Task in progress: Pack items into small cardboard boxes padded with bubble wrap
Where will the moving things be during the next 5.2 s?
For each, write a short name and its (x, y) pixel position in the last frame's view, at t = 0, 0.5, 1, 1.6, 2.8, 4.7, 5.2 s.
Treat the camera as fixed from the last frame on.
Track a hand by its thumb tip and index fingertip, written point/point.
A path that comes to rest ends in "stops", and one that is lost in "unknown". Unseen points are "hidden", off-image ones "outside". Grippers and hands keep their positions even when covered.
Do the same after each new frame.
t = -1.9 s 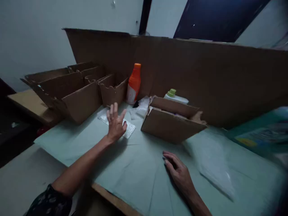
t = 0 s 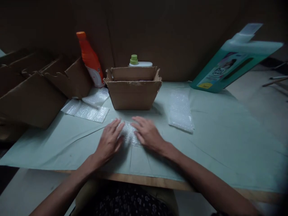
rectangular bubble wrap sheet: (129, 133) (135, 136) (135, 136) (135, 136) (135, 136) (136, 78) (135, 78)
long bubble wrap strip: (180, 111) (180, 111) (178, 110) (83, 98) (90, 97) stops
left hand: (120, 135)/(124, 123) (117, 140)/(118, 128) (114, 138)/(116, 125) (84, 111)/(82, 100) (111, 134)/(110, 136) (133, 74)/(120, 86) (114, 96)/(109, 86)
right hand: (136, 131)/(130, 125) (171, 141)/(165, 135) (183, 121)/(176, 117) (156, 131)/(151, 127) (155, 130)/(156, 130) unknown

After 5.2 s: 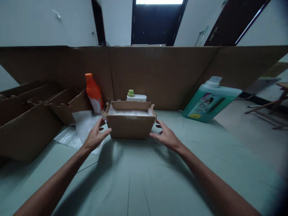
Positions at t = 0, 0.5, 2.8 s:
small cardboard box with pale packs: (130, 121) (108, 148) (243, 135)
rectangular bubble wrap sheet: (130, 112) (109, 146) hidden
left hand: (110, 128)/(105, 117) (94, 162)/(88, 150) (116, 180)/(118, 162)
right hand: (149, 132)/(152, 119) (128, 161)/(136, 139) (187, 160)/(191, 148)

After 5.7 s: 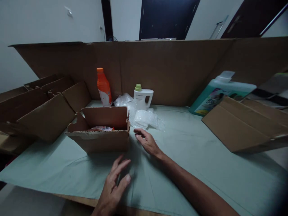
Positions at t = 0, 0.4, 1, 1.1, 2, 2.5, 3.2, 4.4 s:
small cardboard box with orange snack packets: (101, 131) (100, 129) (98, 129) (98, 128) (134, 121) (137, 115) stops
long bubble wrap strip: (146, 119) (145, 118) (185, 122) (195, 132) (201, 148) (202, 147) (145, 155) (143, 155)
small bubble wrap piece: hidden hidden (164, 125) (169, 131) stops
right hand: (133, 138)/(129, 133) (146, 120)/(144, 116) (200, 102)/(197, 104) (205, 109)/(205, 112) (150, 132)/(150, 126) (184, 151)/(187, 143) (155, 150)/(149, 145) (166, 146)/(163, 146)

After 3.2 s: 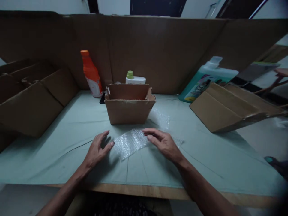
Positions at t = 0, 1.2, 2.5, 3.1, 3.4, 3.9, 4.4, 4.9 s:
long bubble wrap strip: (137, 141) (136, 141) (126, 141) (113, 169) (113, 166) (116, 155) (121, 150) (119, 152)
left hand: (112, 141)/(109, 131) (113, 144)/(114, 147) (97, 138)/(96, 134) (95, 194)/(97, 179) (98, 178)/(100, 176) (100, 173)/(99, 154) (108, 161)/(108, 147) (110, 168)/(113, 155)
right hand: (147, 136)/(142, 132) (157, 132)/(155, 132) (157, 135)/(157, 134) (128, 130)/(126, 122) (130, 199)/(117, 176) (123, 173)/(122, 164) (124, 179)/(122, 166) (128, 173)/(125, 167)

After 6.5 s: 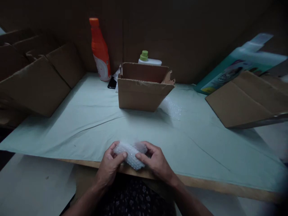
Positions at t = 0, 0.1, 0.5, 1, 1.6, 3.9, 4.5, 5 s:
small cardboard box with orange snack packets: (144, 87) (144, 87) (144, 87) (146, 85) (145, 83) hidden outside outside
long bubble wrap strip: (130, 154) (129, 151) (152, 136) (182, 70) (155, 84) hidden hidden hidden
left hand: (126, 149)/(123, 142) (126, 148)/(122, 144) (128, 112)/(126, 95) (129, 98)/(136, 95) (123, 97)/(115, 80) unknown
right hand: (136, 153)/(135, 144) (133, 157)/(133, 147) (160, 138)/(155, 131) (184, 73)/(184, 71) (185, 77)/(179, 76) unknown

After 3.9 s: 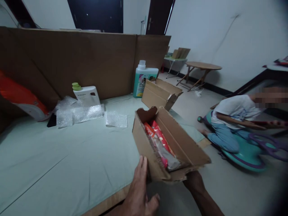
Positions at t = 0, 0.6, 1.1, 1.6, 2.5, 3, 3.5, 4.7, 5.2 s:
small cardboard box with orange snack packets: hidden (198, 125) (193, 121) (155, 121) stops
small cardboard box with red bag: outside outside outside outside outside outside (75, 151) (21, 167) (29, 157)
small bubble wrap piece: (116, 120) (116, 120) (116, 120) (116, 120) (85, 120) (85, 120) hidden (108, 121) (111, 135)
flat bubble wrap strip: (81, 114) (81, 114) (81, 114) (81, 114) (81, 114) (81, 114) (81, 114) (81, 114) (87, 112)

